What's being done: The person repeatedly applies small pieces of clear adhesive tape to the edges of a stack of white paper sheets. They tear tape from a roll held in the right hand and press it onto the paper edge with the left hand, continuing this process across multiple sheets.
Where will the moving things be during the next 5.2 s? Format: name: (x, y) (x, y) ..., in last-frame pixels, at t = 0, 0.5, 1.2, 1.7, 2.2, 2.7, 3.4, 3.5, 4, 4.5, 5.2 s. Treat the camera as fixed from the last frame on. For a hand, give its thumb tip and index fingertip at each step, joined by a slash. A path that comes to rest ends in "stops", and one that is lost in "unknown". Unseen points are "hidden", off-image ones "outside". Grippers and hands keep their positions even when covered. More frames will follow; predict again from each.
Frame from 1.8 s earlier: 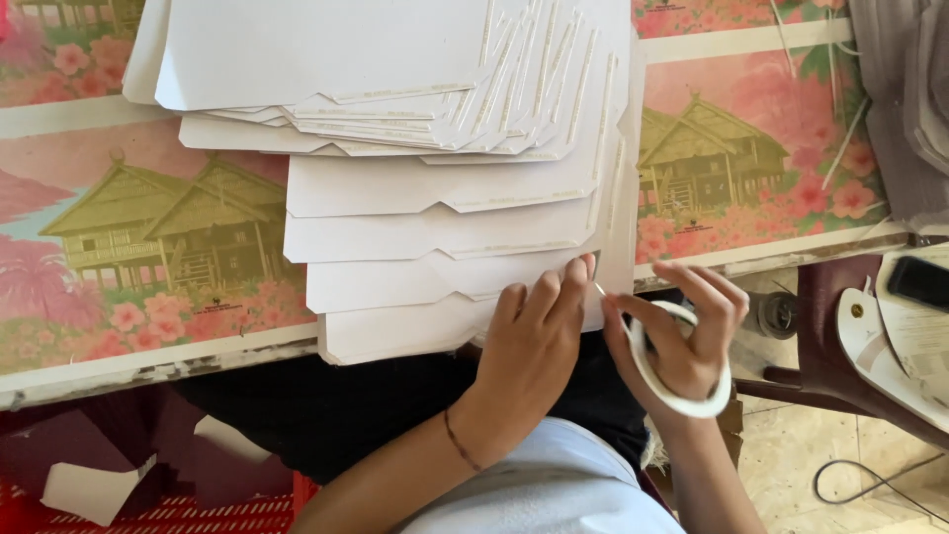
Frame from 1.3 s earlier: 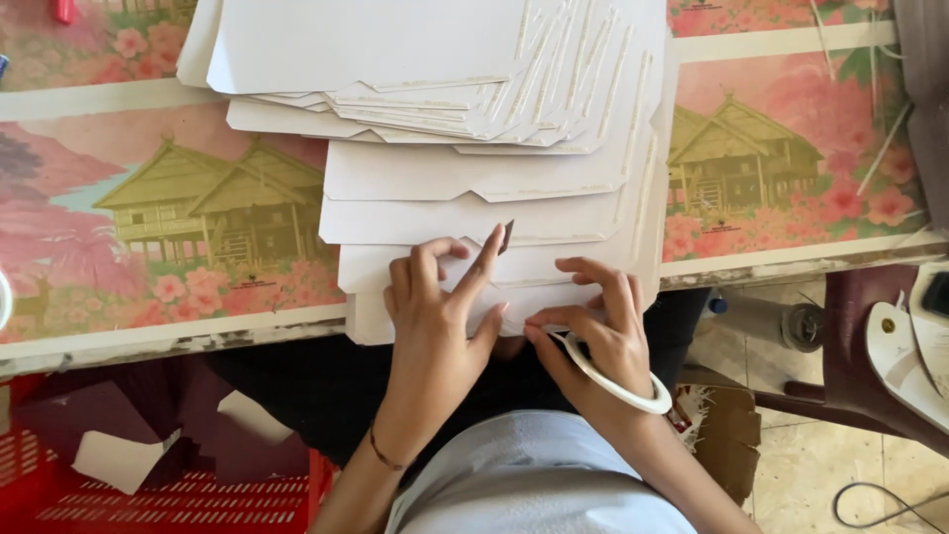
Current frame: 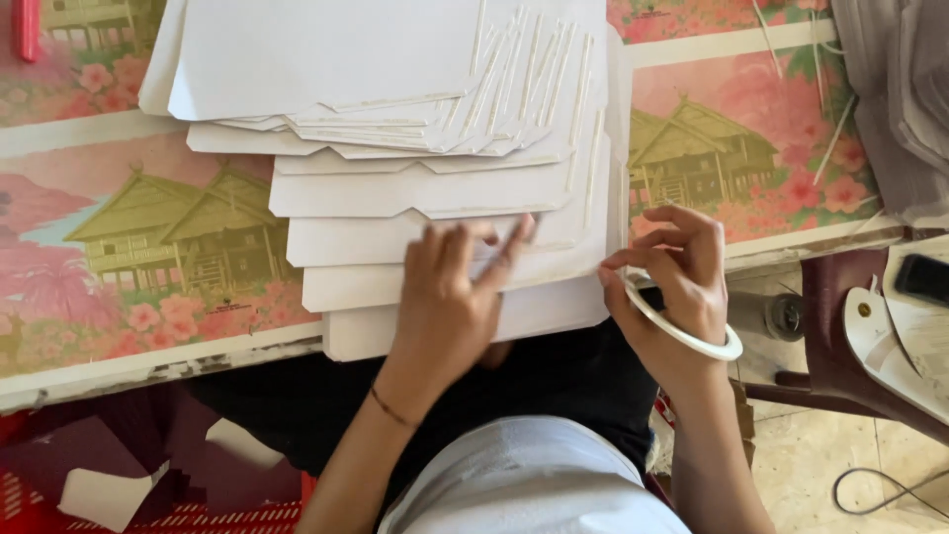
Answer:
white tape roll: (682, 319) (668, 346) (583, 369) (701, 342) (707, 333) (658, 344) (602, 371) (591, 366) (583, 373) (717, 345) (720, 341)
small dark cutter blade: (531, 227) (589, 253) (478, 249) (504, 246) (495, 218) (567, 272) (456, 241) (460, 244) (467, 246) (471, 245) (538, 243)
fanned stack of white paper sheets: (423, 148) (407, 151) (407, 151) (407, 151) (404, 143) (404, 143) (404, 143) (404, 143) (404, 143) (404, 143) (407, 158)
left hand: (474, 259)/(526, 216) (566, 283)/(582, 264) (486, 330)/(472, 241) (507, 329)/(498, 242) (413, 271)/(486, 207) (554, 309)/(563, 285) (474, 315)/(446, 239) (475, 324)/(451, 238) (483, 323)/(464, 241) (486, 325)/(467, 241) (475, 285)/(530, 240)
right hand: (609, 265)/(611, 262) (597, 284)/(605, 280) (505, 330)/(504, 324) (614, 290)/(634, 288) (617, 275)/(637, 273) (586, 287)/(588, 287) (523, 337)/(522, 330) (506, 339)/(513, 328) (503, 336)/(505, 323) (618, 301)/(638, 302) (633, 284)/(648, 284)

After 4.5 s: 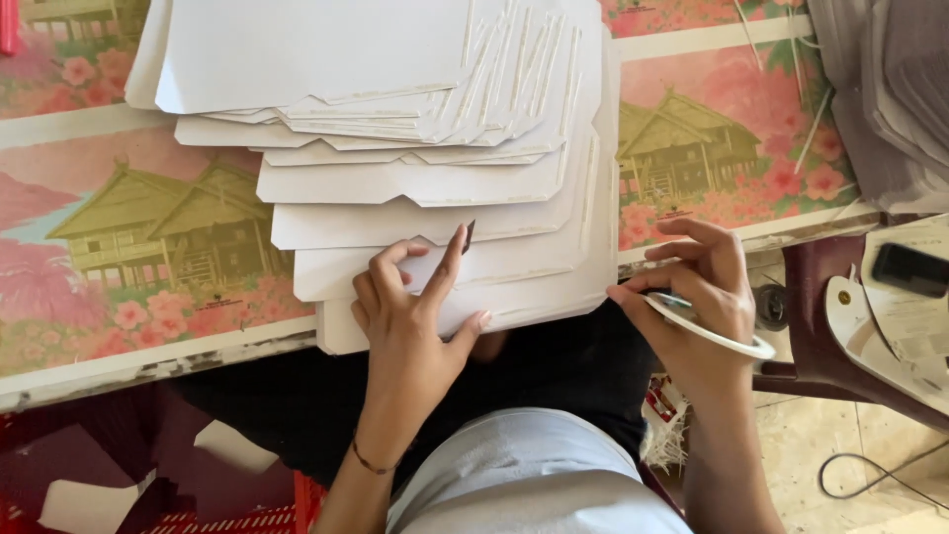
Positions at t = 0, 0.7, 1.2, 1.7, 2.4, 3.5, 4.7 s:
white tape roll: (709, 326) (713, 320) (660, 320) (596, 355) (697, 330) (658, 322) (688, 333)
small dark cutter blade: (467, 236) (533, 231) (565, 258) (471, 233) (477, 243) (569, 267) (487, 241)
left hand: (482, 316)/(463, 231) (472, 275)/(525, 228) (530, 299)/(560, 255) (463, 309)/(463, 225) (481, 319)/(471, 239) (544, 301)/(570, 273) (486, 328)/(483, 234)
right hand: (612, 287)/(632, 288) (627, 269)/(642, 268) (590, 268)/(588, 273) (516, 318)/(520, 310) (610, 284)/(626, 284) (587, 277)/(590, 273) (604, 290)/(625, 290)

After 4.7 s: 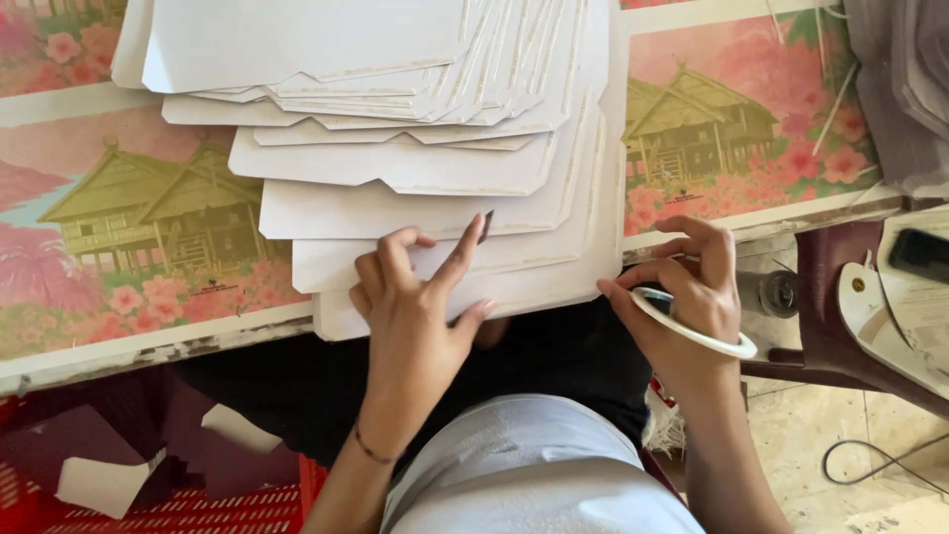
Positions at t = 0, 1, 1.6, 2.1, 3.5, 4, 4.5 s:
white tape roll: (692, 322) (667, 306) (580, 349) (670, 332) (665, 337) (580, 342) (702, 314)
small dark cutter blade: (485, 225) (580, 250) (460, 235) (464, 231) (579, 244) (465, 232) (482, 224)
left hand: (485, 315)/(480, 218) (549, 281)/(576, 248) (460, 313)/(454, 227) (475, 314)/(460, 225) (556, 275)/(588, 246) (472, 313)/(462, 227) (484, 313)/(476, 220)
right hand: (606, 277)/(628, 277) (599, 254)/(598, 254) (493, 310)/(498, 308) (591, 280)/(601, 280) (592, 276)/(599, 274) (496, 307)/(502, 303) (617, 270)/(636, 267)

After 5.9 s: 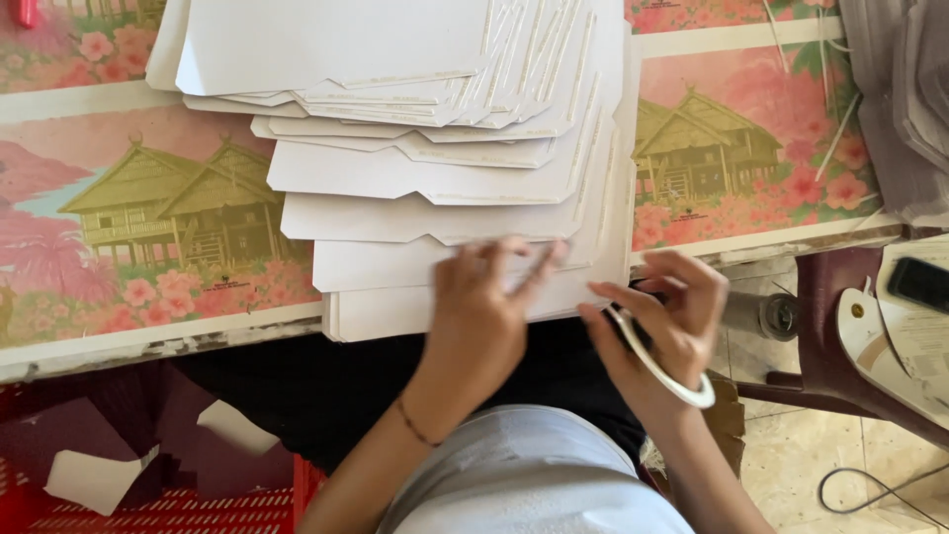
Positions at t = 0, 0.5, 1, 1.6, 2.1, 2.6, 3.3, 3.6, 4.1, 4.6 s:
white tape roll: (660, 356) (590, 359) (707, 331) (706, 315) (671, 338) (592, 361) (595, 358) (702, 335) (707, 325) (691, 305)
small dark cutter blade: (564, 251) (480, 231) (498, 226) (515, 201) (585, 256) (474, 235) (480, 231) (474, 227) (598, 225) (541, 243)
left hand: (520, 297)/(558, 252) (496, 326)/(477, 226) (505, 320)/(494, 218) (438, 220)/(507, 190) (560, 289)/(588, 253) (472, 310)/(468, 227) (495, 319)/(475, 225) (497, 313)/(468, 220) (614, 348)/(594, 222) (490, 273)/(538, 233)
right hand: (586, 303)/(601, 283) (509, 318)/(513, 313) (623, 284)/(644, 284) (610, 266)/(640, 260) (599, 286)/(606, 283) (510, 316)/(518, 318) (513, 312)/(520, 311) (616, 292)/(634, 291) (615, 285)/(640, 289) (612, 261)/(620, 257)

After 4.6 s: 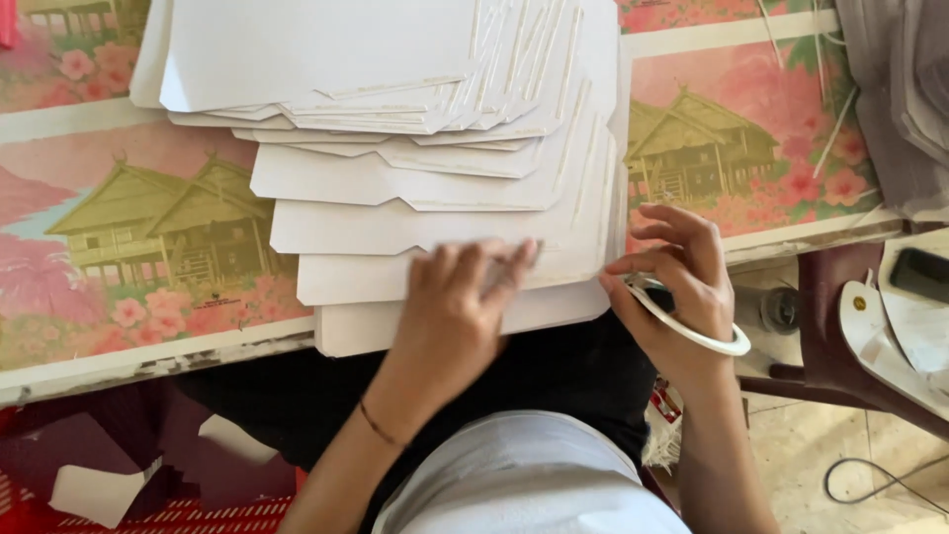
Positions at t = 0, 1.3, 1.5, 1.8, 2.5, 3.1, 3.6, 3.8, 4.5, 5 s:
white tape roll: (688, 314) (698, 351) (696, 342) (709, 346) (675, 330) (602, 368) (648, 358) (700, 346) (680, 322) (663, 364)
small dark cutter blade: (535, 252) (478, 244) (486, 239) (599, 255) (569, 267) (478, 239) (470, 248) (482, 246) (487, 200) (576, 267)
left hand: (484, 284)/(531, 243) (489, 326)/(470, 240) (498, 317)/(477, 233) (607, 343)/(592, 247) (527, 306)/(565, 266) (470, 314)/(474, 234) (482, 334)/(466, 241) (485, 333)/(477, 239) (417, 252)/(475, 195) (545, 304)/(576, 276)
right hand: (607, 270)/(615, 265) (605, 304)/(623, 303) (610, 298)/(628, 300) (618, 292)/(635, 294) (607, 259)/(603, 260) (518, 330)/(523, 325) (566, 311)/(575, 301) (614, 296)/(631, 297) (595, 274)/(602, 270) (596, 310)/(597, 302)

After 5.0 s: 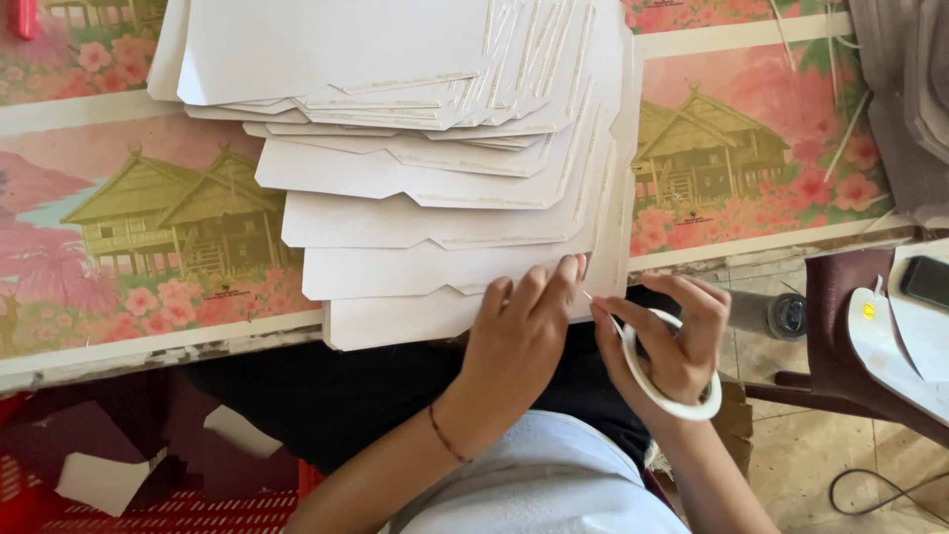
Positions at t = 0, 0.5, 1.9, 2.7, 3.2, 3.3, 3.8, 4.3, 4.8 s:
white tape roll: (670, 363) (578, 362) (688, 333) (637, 368) (611, 371) (667, 360) (721, 352) (692, 330) (667, 384)
small dark cutter blade: (584, 266) (466, 247) (539, 247) (487, 237) (479, 247) (477, 248) (605, 264) (554, 269) (571, 277)
left hand: (553, 302)/(585, 275) (471, 330)/(462, 243) (508, 288)/(532, 241) (466, 300)/(480, 232) (490, 329)/(474, 242) (487, 331)/(472, 242) (604, 346)/(601, 255) (511, 300)/(552, 263) (536, 310)/(570, 275)
right hand: (604, 308)/(605, 301) (502, 324)/(506, 323) (616, 277)/(615, 272) (563, 321)/(568, 315) (532, 321)/(541, 288) (590, 307)/(598, 298) (629, 300)/(648, 304) (613, 284)/(614, 277) (596, 322)/(606, 312)

